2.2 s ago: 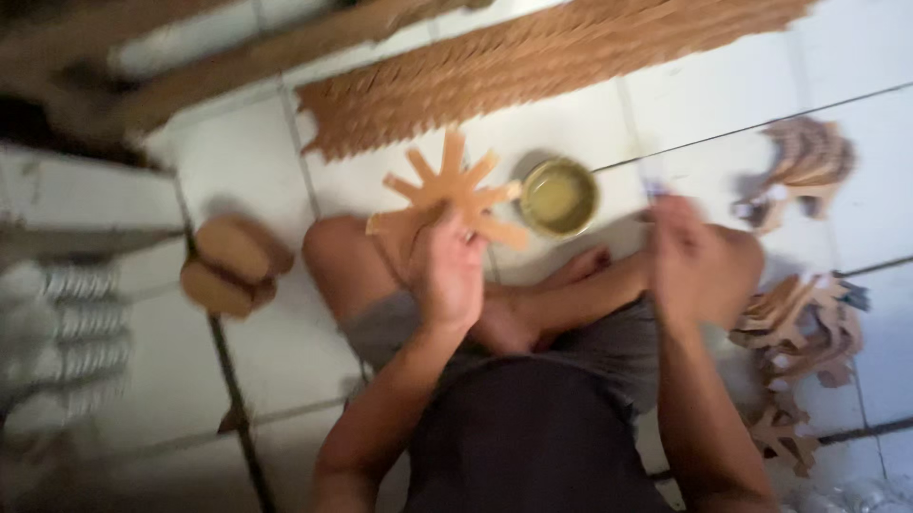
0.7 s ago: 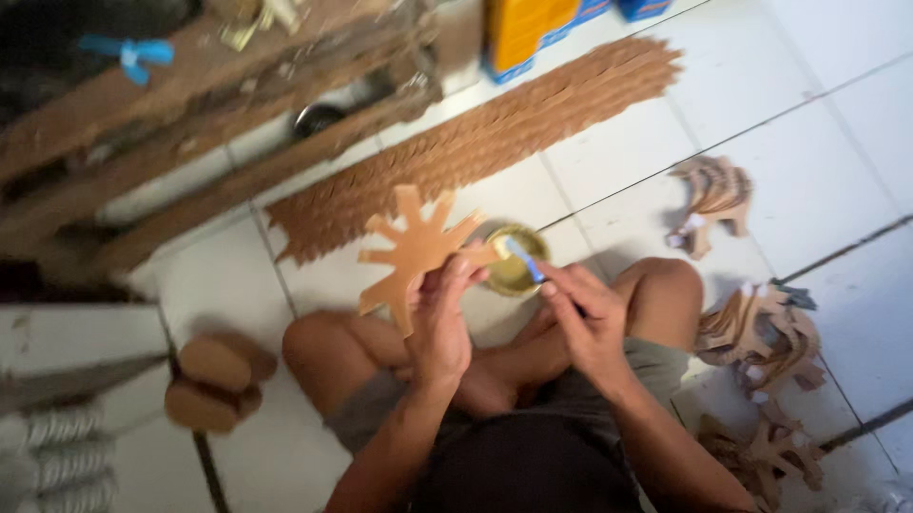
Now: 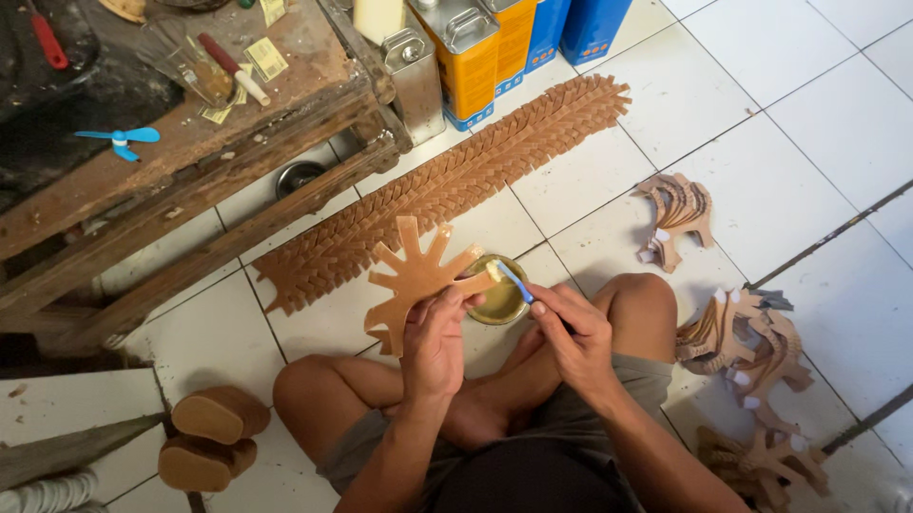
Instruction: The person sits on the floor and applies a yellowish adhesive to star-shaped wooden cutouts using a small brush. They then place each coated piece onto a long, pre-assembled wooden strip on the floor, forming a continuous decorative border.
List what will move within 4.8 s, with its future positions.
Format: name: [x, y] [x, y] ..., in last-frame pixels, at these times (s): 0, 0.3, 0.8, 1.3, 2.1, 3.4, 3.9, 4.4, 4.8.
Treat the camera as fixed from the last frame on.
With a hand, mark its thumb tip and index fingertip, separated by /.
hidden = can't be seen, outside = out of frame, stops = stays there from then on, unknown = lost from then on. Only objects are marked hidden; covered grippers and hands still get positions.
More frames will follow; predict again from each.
blue glue toothbrush: [519, 286] [474, 281] [425, 280] [419, 285] [475, 227] [337, 223] [337, 231] [352, 246] [330, 277]
tan star-shaped cutout: [419, 278] [335, 261] [264, 273] [263, 281] [163, 269] [145, 235] [148, 268] stops
tan star-shaped cutout: hidden hidden hidden hidden [455, 320] [455, 320] [261, 263] [290, 277] [276, 301]
left hand: [451, 294]/[457, 279] [385, 276]/[384, 262] [338, 277]/[351, 259] [337, 291]/[351, 279] [175, 288]/[183, 287] [153, 234]/[160, 244] [269, 260]/[268, 255] [298, 275]/[288, 271] [276, 294]/[272, 290]
right hand: [538, 307]/[529, 284] [492, 299]/[486, 279] [440, 297]/[433, 279] [435, 298]/[430, 280] [483, 245]/[484, 245] [337, 230]/[346, 231] [339, 239]/[346, 236] [355, 254]/[362, 251] [335, 286]/[341, 281]

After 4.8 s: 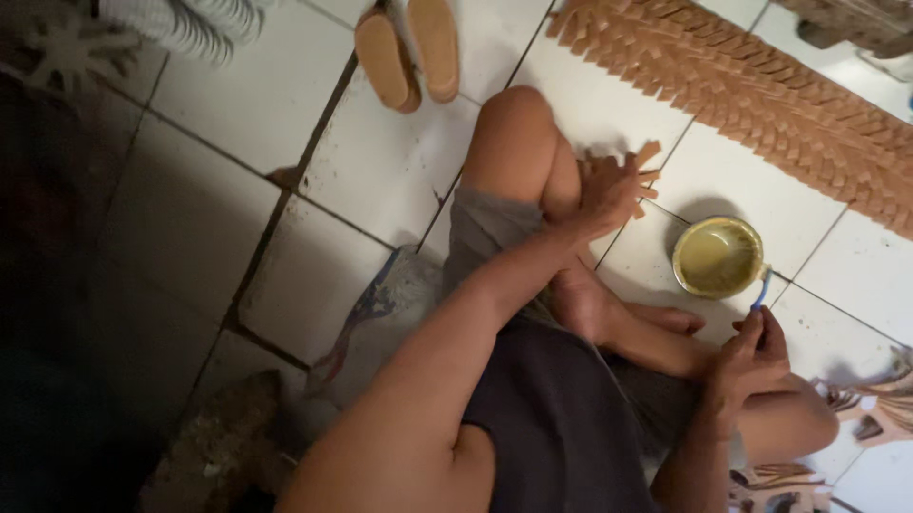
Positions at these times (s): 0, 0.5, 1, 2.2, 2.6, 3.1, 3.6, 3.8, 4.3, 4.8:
blue glue toothbrush: [762, 294] [753, 279] [757, 267] outside [891, 320] outside [883, 316] [872, 314] [911, 340] [867, 308]
tan star-shaped cutout: [631, 178] [641, 182] [646, 193] [792, 317] [782, 300] [821, 300] [804, 305] [799, 306] [784, 284] [790, 291]
left hand: [647, 179]/[640, 158] [654, 189]/[653, 175] [666, 174]/[667, 172] [832, 306]/[864, 279] [825, 284]/[862, 265] [844, 292]/[857, 274] [841, 309]/[853, 279] [832, 310]/[846, 282] [802, 283]/[819, 271] [802, 288]/[837, 279]
right hand: [757, 316]/[759, 309] [752, 300]/[757, 292] [753, 293]/[760, 283] [910, 374]/outside [886, 355]/outside outside [884, 352]/outside [881, 353]/[912, 336] outside [882, 351]/[897, 333]

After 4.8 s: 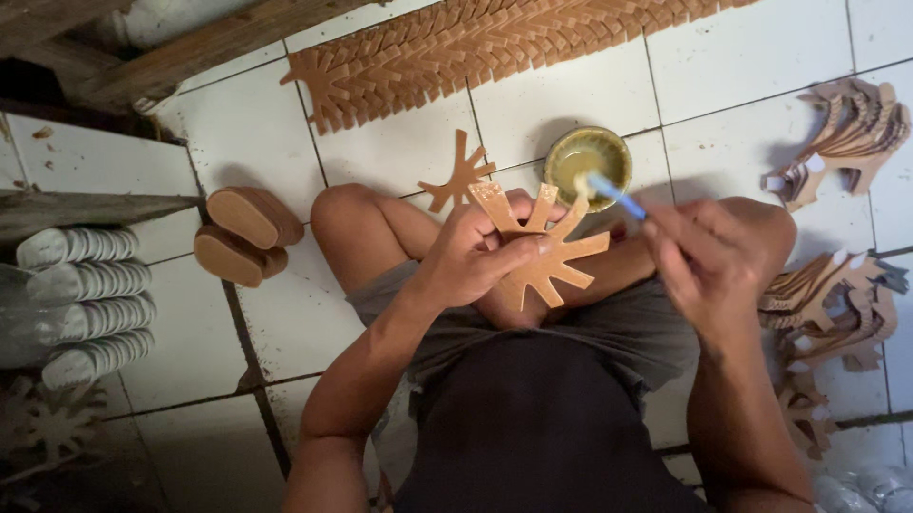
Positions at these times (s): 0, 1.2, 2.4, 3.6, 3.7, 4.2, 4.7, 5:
blue glue toothbrush: [622, 201] [610, 219] [610, 192] [646, 193] [616, 191] [757, 165] [628, 191] [638, 174]
tan star-shaped cutout: [538, 254] [521, 240] [515, 218] [503, 179] [504, 179] [495, 174] stops
left hand: [542, 246]/[562, 215] [513, 215]/[527, 193] [479, 198]/[473, 165] [529, 183]/[524, 153] [528, 186]/[523, 153] [512, 192]/[512, 160] [526, 190]/[502, 127] [515, 194]/[511, 153]
right hand: [661, 224]/[655, 204] [632, 246]/[626, 222] [630, 219]/[632, 190] [660, 216]/[663, 196] [631, 217]/[632, 193] [747, 192]/[728, 183] [636, 217]/[636, 193] [647, 198]/[641, 183]

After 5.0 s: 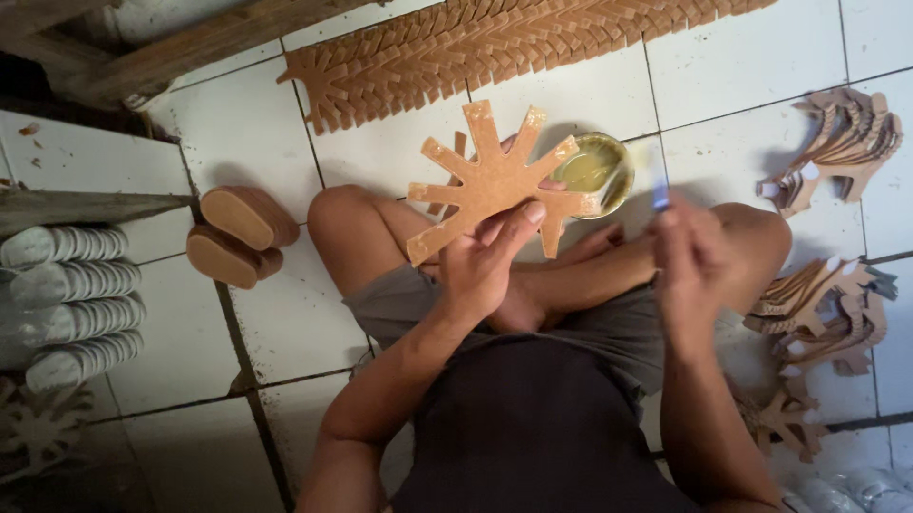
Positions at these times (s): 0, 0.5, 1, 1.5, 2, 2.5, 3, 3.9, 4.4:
blue glue toothbrush: [660, 191] [661, 160] [589, 138] [536, 95] [532, 95] [530, 93] [543, 112] [562, 151] [558, 154]
tan star-shaped cutout: [498, 184] [301, 104] [308, 79] [310, 58] [313, 56] [312, 68] stops
left hand: [533, 214]/[528, 168] [269, 117]/[262, 113] [241, 53]/[251, 58] [239, 3]/[246, 10] [247, 5]/[250, 13] [235, 9]/[240, 7] [366, 75]/[367, 69] [379, 85]/[381, 91] [368, 100]/[366, 113]
right hand: [670, 217]/[663, 201] [665, 187]/[653, 190] [598, 163]/[598, 154] [542, 111]/[545, 106] [540, 112]/[541, 105] [537, 108]/[542, 105] [551, 127]/[552, 121] [574, 166]/[581, 161] [567, 170]/[576, 164]

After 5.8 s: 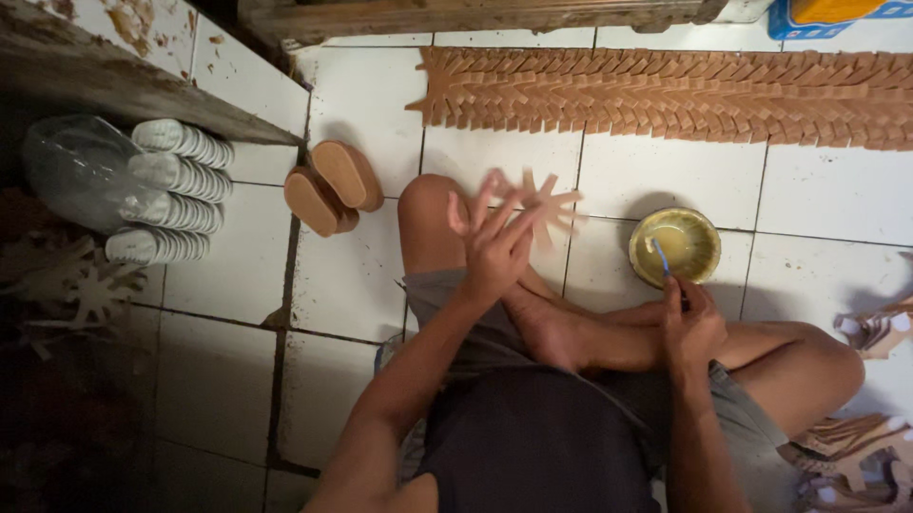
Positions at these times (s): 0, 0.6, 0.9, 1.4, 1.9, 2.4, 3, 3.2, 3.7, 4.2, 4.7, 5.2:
blue glue toothbrush: [663, 261] [661, 263] [661, 268] [656, 269] [638, 212] [645, 193] [655, 195] [663, 196] [677, 191] [690, 196] [707, 198] [718, 190]
tan star-shaped cutout: [539, 207] [549, 223] [537, 213] [589, 190] stops
left hand: [528, 218]/[538, 207] [536, 230]/[540, 223] [527, 214]/[531, 211] [548, 183]/[533, 163] [465, 68]/[454, 42] [482, 61]/[472, 33] [532, 66]/[527, 29] [539, 70]/[535, 39] [569, 70]/[568, 33] [603, 70]/[603, 40] [645, 71]/[660, 31] [687, 67]/[703, 24]
right hand: [671, 280]/[678, 275] [670, 283]/[678, 276] [671, 284]/[676, 276] [664, 289]/[670, 282] [644, 228]/[653, 227] [653, 208]/[660, 207] [663, 208]/[671, 205] [671, 210]/[679, 209] [687, 205]/[694, 204] [700, 211]/[705, 208] [719, 214]/[723, 212] [729, 208]/[731, 206]

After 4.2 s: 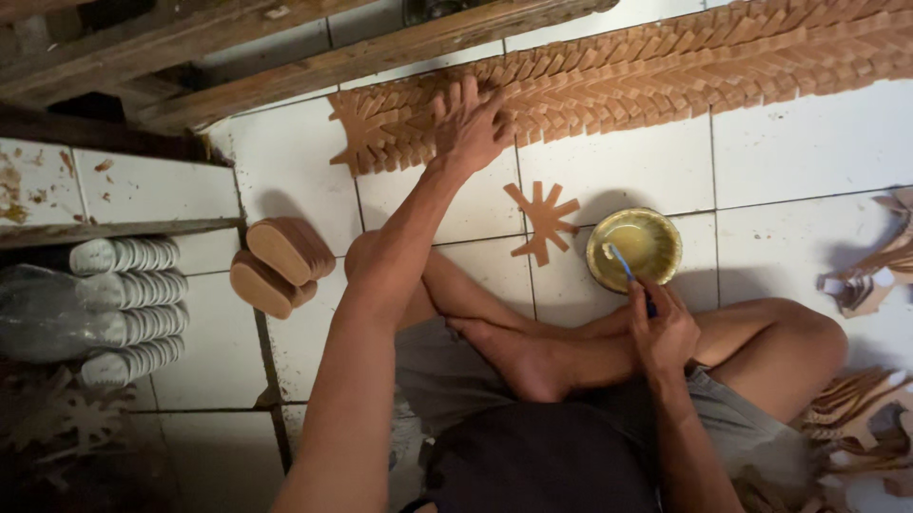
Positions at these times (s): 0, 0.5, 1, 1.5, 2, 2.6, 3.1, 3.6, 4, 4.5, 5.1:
blue glue toothbrush: [623, 265] [641, 267] [650, 255] [663, 245] [685, 236] [701, 226] [709, 215] [719, 203] [722, 196] [730, 185] [735, 182]
left hand: [506, 132]/[499, 97] [550, 125]/[555, 80] [595, 110]/[600, 59] [642, 97]/[651, 56] [694, 87]/[705, 43] [743, 73]/[766, 21] [781, 58]/[793, 14] [802, 48]/[816, 7] [841, 33]/outside [877, 17]/outside outside
right hand: [635, 284]/[642, 275] [656, 286]/[661, 278] [665, 277]/[669, 269] [678, 266]/[683, 259] [698, 255]/[702, 250] [714, 244]/[721, 236] [721, 234]/[727, 229] [732, 225]/[737, 218] [733, 217]/[741, 209] [740, 207]/[746, 198] [746, 201]/[751, 195]

